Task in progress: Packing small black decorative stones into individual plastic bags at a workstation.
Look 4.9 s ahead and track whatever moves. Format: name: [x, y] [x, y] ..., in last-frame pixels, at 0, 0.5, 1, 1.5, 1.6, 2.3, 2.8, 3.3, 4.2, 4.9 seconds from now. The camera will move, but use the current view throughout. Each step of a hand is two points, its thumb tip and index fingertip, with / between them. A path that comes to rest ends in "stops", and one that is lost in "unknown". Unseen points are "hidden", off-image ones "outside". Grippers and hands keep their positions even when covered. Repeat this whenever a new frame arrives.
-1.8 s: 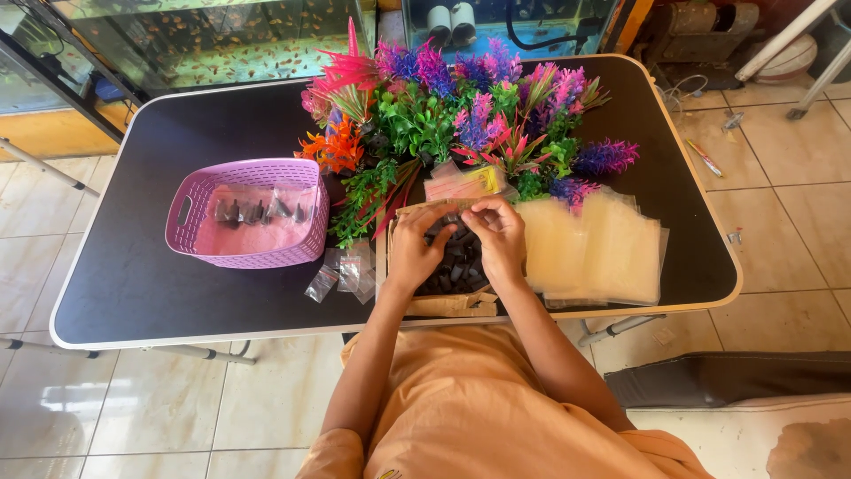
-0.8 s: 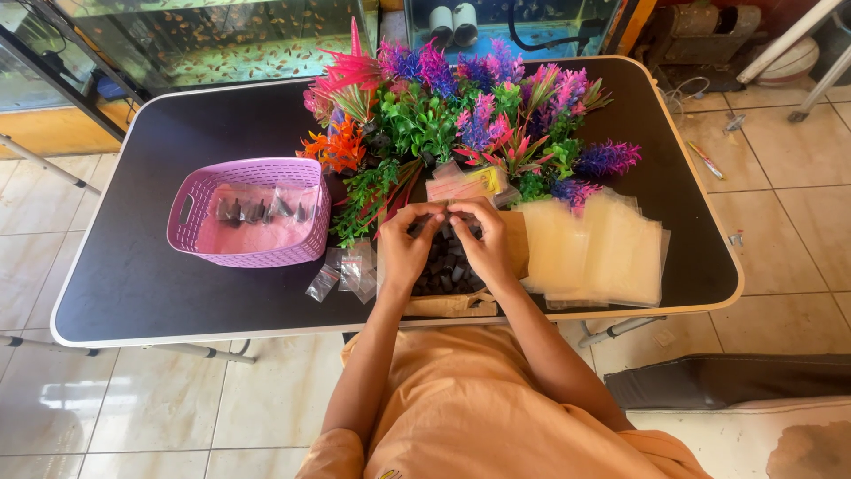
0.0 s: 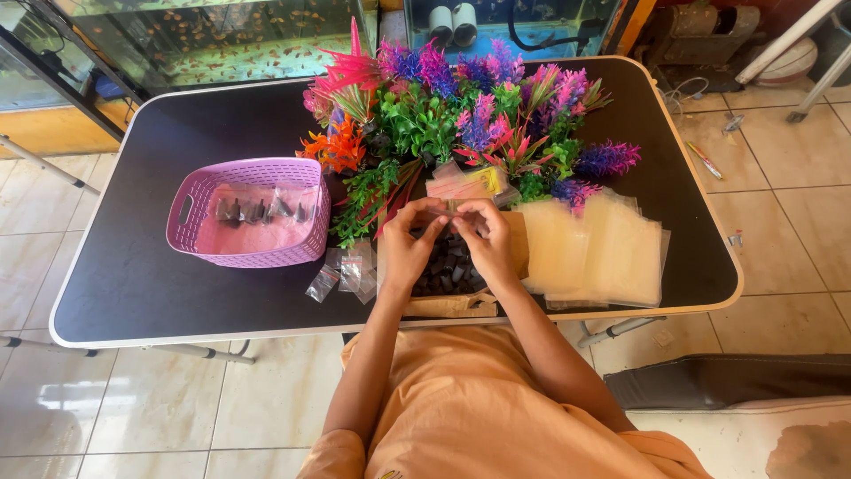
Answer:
left hand: [448, 219]/[443, 199] [456, 229]/[449, 190] [446, 216]/[447, 207] [445, 216]/[445, 210] [447, 218]/[447, 213] [449, 218]/[449, 213] [450, 220]/[453, 219] stops
right hand: [454, 218]/[457, 210] [463, 211]/[473, 192] [456, 218]/[466, 196] [453, 220]/[464, 197] [445, 225]/[457, 199] [454, 221]/[460, 200] [449, 226]/[452, 206] [452, 228]/[457, 209] [454, 228]/[463, 204] [459, 226]/[468, 206]

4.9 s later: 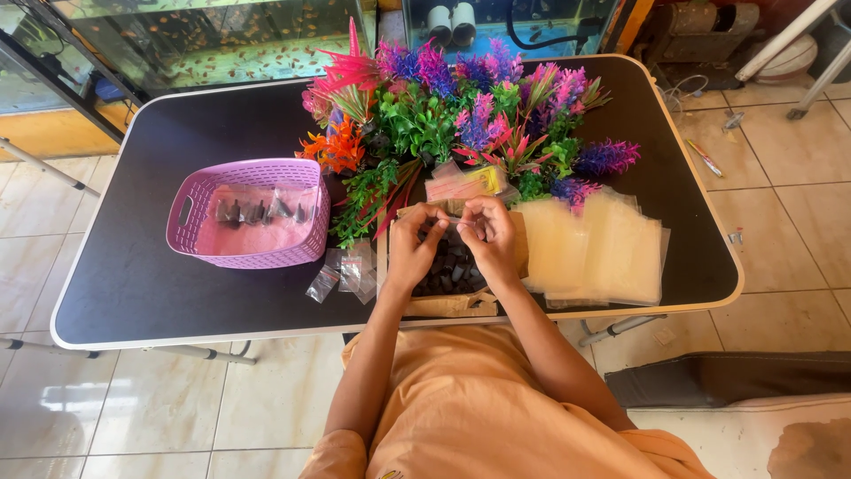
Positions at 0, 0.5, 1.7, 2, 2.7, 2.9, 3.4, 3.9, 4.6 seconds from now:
small clear plastic bag with black stone: [452, 222] [452, 222] [451, 222] [451, 222] [328, 185] [263, 176] [300, 204] stops
left hand: [447, 219]/[448, 219] [446, 219]/[447, 218] [443, 219]/[445, 218] [441, 219]/[443, 217] [317, 174]/[319, 172] [253, 160]/[254, 159] [298, 181]/[300, 180] [285, 173]/[282, 175] [469, 193]/[462, 181]
right hand: [458, 225]/[467, 205] [459, 225]/[469, 206] [463, 223]/[476, 206] [462, 221]/[478, 205] [461, 220]/[473, 204] [461, 220]/[472, 203] [459, 222]/[471, 207] [458, 224]/[466, 213] [455, 227]/[460, 223]

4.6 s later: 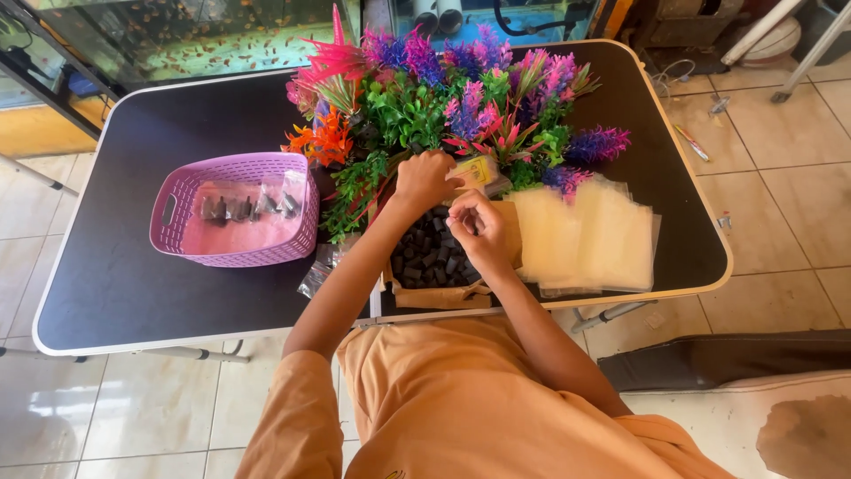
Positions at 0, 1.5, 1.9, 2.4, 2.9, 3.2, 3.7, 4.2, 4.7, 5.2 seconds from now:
small clear plastic zip bag: hidden [466, 154] [450, 160] [431, 191] [439, 205] [441, 203] [438, 194] [436, 205] stops
left hand: [460, 184]/[453, 171] [459, 156]/[457, 152] [441, 172]/[438, 172] [442, 207]/[409, 161] [438, 205]/[435, 195] [436, 203]/[437, 190] [425, 203]/[416, 182] [432, 205]/[433, 193] [448, 216]/[449, 205] [444, 212]/[447, 200]
right hand: [447, 218]/[452, 214] [446, 214]/[448, 206] [457, 201]/[463, 188] [447, 207]/[441, 203] [447, 204]/[440, 203] [444, 206]/[437, 204] [454, 210]/[457, 204] [439, 209]/[436, 204] stops

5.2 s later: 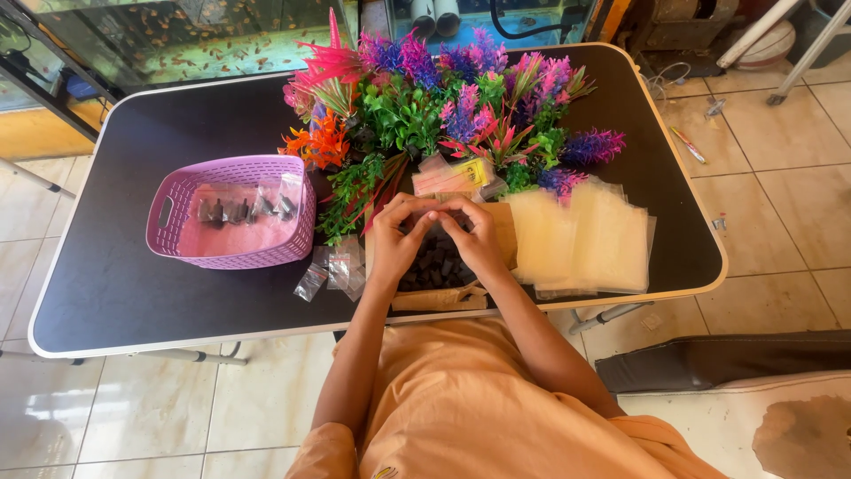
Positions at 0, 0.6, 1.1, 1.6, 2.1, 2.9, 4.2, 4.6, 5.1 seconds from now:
small clear plastic zip bag: [435, 210] [424, 209] [420, 213] [415, 214] [409, 213] [423, 208] [426, 215] stops
small black stone: hidden hidden hidden hidden hidden [450, 201] [417, 219] stops
left hand: [439, 213]/[442, 201] [419, 204]/[420, 200] [431, 214]/[422, 208] [435, 214]/[415, 218] [434, 214]/[411, 211] [441, 214]/[415, 205] [441, 223]/[430, 209] [441, 221]/[433, 206] [443, 214]/[434, 206]
right hand: [436, 214]/[433, 209] [423, 220]/[426, 199] [418, 247]/[418, 229] [418, 246]/[422, 234] [417, 239]/[419, 233] [455, 204]/[461, 186] [443, 208]/[440, 202] stops

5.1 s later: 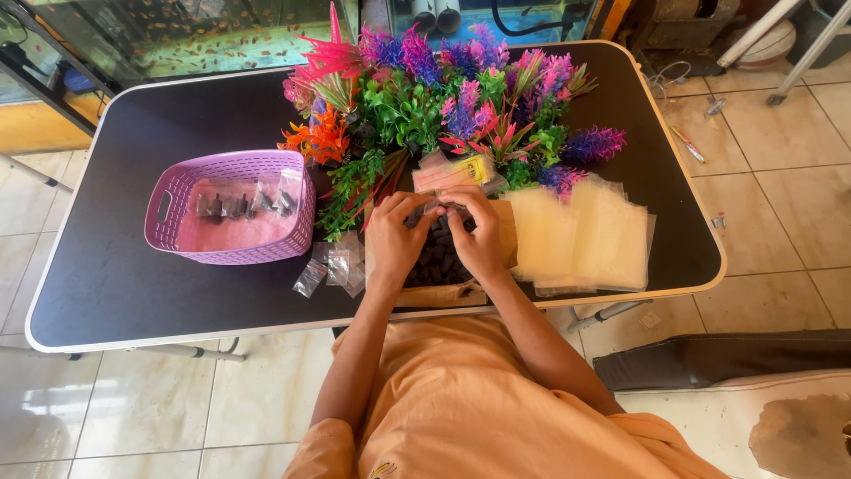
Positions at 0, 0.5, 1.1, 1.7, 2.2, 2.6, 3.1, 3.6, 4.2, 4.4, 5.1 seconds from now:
left hand: [444, 210]/[435, 202] [443, 206]/[443, 201] [434, 203]/[436, 197] [434, 205]/[436, 199] [437, 206]/[439, 205] [437, 207]/[441, 206] [436, 209]/[439, 214] [438, 209]/[441, 213] [433, 205]/[435, 211] [426, 203]/[429, 207] [420, 200]/[422, 203]
right hand: [450, 205]/[438, 195] [445, 205]/[442, 199] [426, 218]/[440, 185] [432, 211]/[430, 201] [436, 210]/[439, 206] [439, 210]/[441, 208] [437, 216]/[442, 214] stops

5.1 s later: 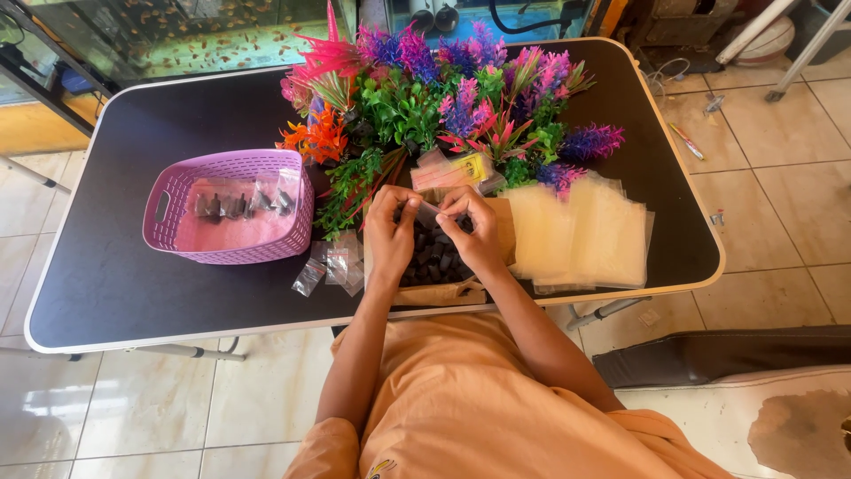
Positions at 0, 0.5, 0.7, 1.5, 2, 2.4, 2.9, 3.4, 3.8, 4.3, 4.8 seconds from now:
small clear plastic zip bag: [424, 213] [392, 199] [296, 170] [233, 188] [252, 196] [249, 197] stops
small clear plastic zip bag: hidden hidden hidden hidden hidden hidden hidden [433, 170] [433, 140] [451, 193] [444, 203]
small black stone: hidden [392, 204] [304, 178] hidden hidden hidden [239, 207] stops
left hand: [418, 198]/[421, 201] [379, 184]/[382, 186] [277, 157]/[282, 158] [226, 169]/[227, 171] [251, 186]/[258, 187] [254, 157]/[249, 156] [398, 159]/[393, 156] [421, 169]/[423, 172] [419, 142]/[414, 139] [463, 194]/[463, 185] [454, 203]/[448, 192]
right hand: [435, 215]/[442, 215] [437, 212]/[446, 209] [437, 209]/[445, 209] [441, 208]/[447, 208] [441, 208]/[448, 209] [439, 208]/[446, 209] [438, 207]/[445, 210] [438, 211]/[445, 211] [438, 210]/[446, 207] [450, 201]/[456, 182] [442, 202]/[443, 196]

